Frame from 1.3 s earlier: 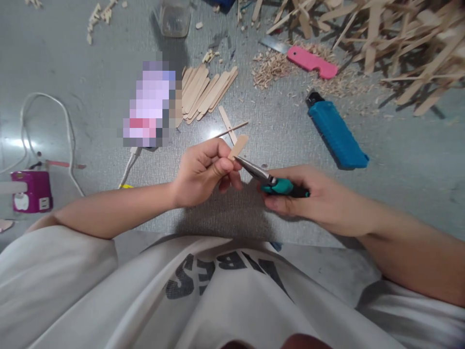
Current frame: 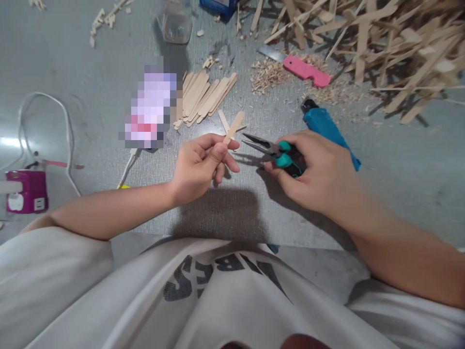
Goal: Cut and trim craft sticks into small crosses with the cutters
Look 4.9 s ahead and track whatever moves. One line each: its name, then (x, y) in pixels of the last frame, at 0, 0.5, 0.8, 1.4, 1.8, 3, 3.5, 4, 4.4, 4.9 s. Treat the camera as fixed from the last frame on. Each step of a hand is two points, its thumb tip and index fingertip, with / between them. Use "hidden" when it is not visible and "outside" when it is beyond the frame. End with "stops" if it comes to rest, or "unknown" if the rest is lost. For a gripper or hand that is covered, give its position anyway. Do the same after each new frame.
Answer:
teal and black needle-nose pliers: (280, 154) (280, 159) (276, 158) (278, 157) (276, 162) (277, 163) (275, 166) (287, 152) (276, 163) (275, 168)
wooden craft stick: (230, 135) (227, 133) (234, 139) (236, 137) (236, 141) (238, 142) (240, 143) (235, 137) (240, 142) (241, 145)
left hand: (237, 137)/(232, 153) (237, 137)/(220, 161) (240, 152)/(219, 170) (243, 151)/(233, 161) (241, 149)/(237, 174) (244, 153)/(238, 175) (244, 151)/(239, 177) (241, 149)/(233, 173) (245, 152)/(236, 176) (245, 153)/(238, 175)
right hand: (266, 161)/(271, 155) (264, 165)/(271, 159) (264, 164)/(267, 160) (266, 164)/(272, 159) (265, 169)/(270, 167) (264, 173)/(271, 172) (264, 174)/(275, 177) (278, 162)/(284, 160) (268, 171)/(273, 171) (264, 176)/(275, 178)

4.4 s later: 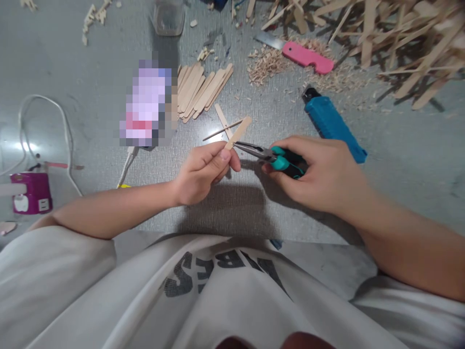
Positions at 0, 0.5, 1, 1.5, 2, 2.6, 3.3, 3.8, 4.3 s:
teal and black needle-nose pliers: (275, 157) (274, 162) (278, 157) (278, 160) (278, 163) (282, 151) (277, 150) (278, 148) (279, 145)
wooden craft stick: (235, 137) (237, 139) (236, 140) (238, 138) (238, 140) (237, 136) (237, 129) (232, 120) (230, 119)
left hand: (240, 146)/(234, 172) (241, 147)/(236, 171) (238, 148)/(225, 163) (238, 148)/(224, 162) (241, 149)/(224, 163) (246, 146)/(224, 160) (243, 137)/(225, 155) (236, 130)/(230, 144) (233, 130)/(229, 144)
right hand: (267, 165)/(272, 165) (263, 171)/(275, 173) (275, 168)/(277, 165) (269, 171)/(279, 173) (258, 178)/(274, 181) (281, 161)/(277, 155) (268, 160)/(272, 155) (271, 156)/(269, 151) (272, 154)/(272, 148)

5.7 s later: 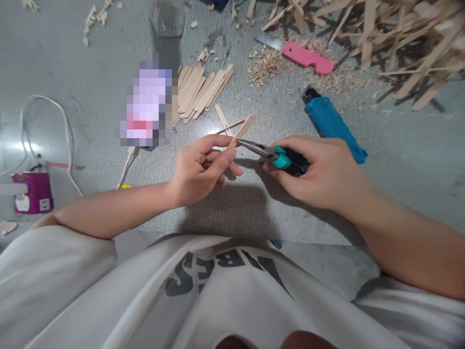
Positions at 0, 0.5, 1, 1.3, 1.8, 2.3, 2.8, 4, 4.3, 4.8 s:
wooden craft stick: (238, 136) (241, 137) (241, 138) (240, 138) (239, 142) (238, 142) (238, 144) (235, 137) (227, 129) (234, 136)
left hand: (240, 149)/(237, 148) (239, 151)/(240, 147) (240, 149)/(236, 154) (243, 149)/(233, 158) (246, 151)/(230, 159) (246, 150)/(229, 159) (241, 150)/(227, 160) (242, 144)/(226, 156) (235, 137)/(220, 150) (242, 142)/(223, 155)
right hand: (266, 164)/(270, 165) (267, 164)/(272, 165) (272, 169)/(276, 169) (272, 170)/(275, 170) (276, 161)/(276, 154) (264, 177)/(271, 179) (280, 157)/(277, 153) (265, 172)/(273, 173) (270, 161)/(271, 155) (265, 164)/(265, 163)

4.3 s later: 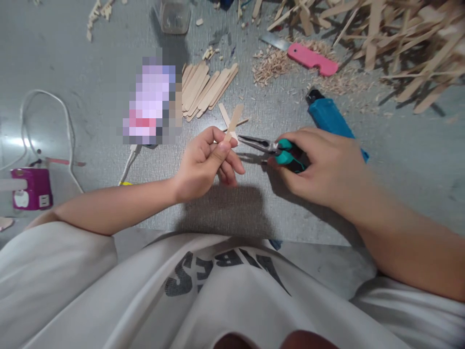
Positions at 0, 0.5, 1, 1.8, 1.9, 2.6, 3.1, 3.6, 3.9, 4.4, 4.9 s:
wooden craft stick: (232, 127) (238, 134) (240, 139) (243, 138) (244, 139) (242, 132) (244, 132) (243, 131) (235, 122) (235, 123) (241, 135)
left hand: (240, 135)/(223, 149) (247, 140)/(226, 153) (251, 145)/(226, 156) (249, 144)/(231, 156) (251, 145)/(232, 157) (247, 136)/(234, 154) (248, 139)/(233, 150) (242, 141)/(233, 146) (236, 134)/(230, 140) (239, 133)/(231, 142) (245, 144)/(228, 152)
right hand: (273, 161)/(273, 155) (268, 164)/(268, 163) (266, 169)/(276, 172) (282, 153)/(277, 147) (283, 153)/(279, 146) (275, 159)/(279, 155) (271, 158)/(276, 156) (270, 162)/(273, 159) (270, 160)/(274, 159) (271, 158)/(275, 155) (269, 165)/(274, 165)

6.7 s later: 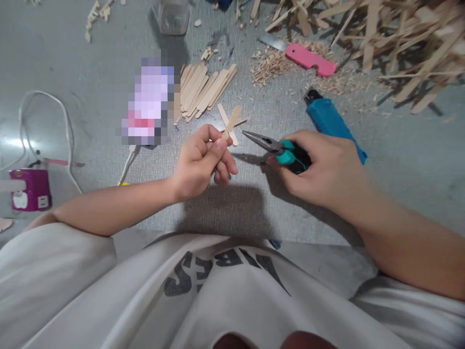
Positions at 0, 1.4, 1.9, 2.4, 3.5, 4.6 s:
teal and black needle-nose pliers: (283, 150) (288, 161) (288, 159) (286, 167) (275, 181) (295, 144)
wooden craft stick: (230, 126) (252, 151) (256, 137) (248, 150) (238, 143) (235, 129)
left hand: (237, 132)/(219, 147) (255, 149)/(241, 158) (244, 138)/(236, 155) (246, 141)/(232, 156) (241, 144)/(220, 155) (240, 134)/(223, 146)
right hand: (272, 159)/(277, 157) (272, 175)/(267, 166) (266, 174)/(275, 174) (265, 179)/(275, 181) (271, 197)/(274, 210) (280, 153)/(289, 149)

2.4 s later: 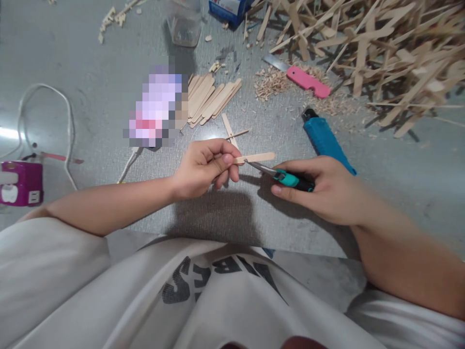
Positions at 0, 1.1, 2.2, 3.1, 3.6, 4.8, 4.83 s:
teal and black needle-nose pliers: (284, 177) (275, 190) (293, 157) (281, 171) (282, 165) (287, 174) (287, 175)
wooden craft stick: (251, 159) (242, 151) (240, 138) (252, 162) (252, 147) (260, 156) (260, 156)
left hand: (251, 151)/(234, 164) (246, 153)/(223, 161) (246, 144)/(226, 154) (237, 158)/(232, 161) (250, 144)/(236, 150) (257, 157)/(241, 163) (258, 158)/(240, 164)
right hand: (264, 188)/(273, 190) (272, 205)/(272, 218) (278, 164)/(287, 161) (266, 180)/(268, 175) (268, 175)/(268, 171) (267, 187)/(271, 185) (267, 188)/(271, 185)

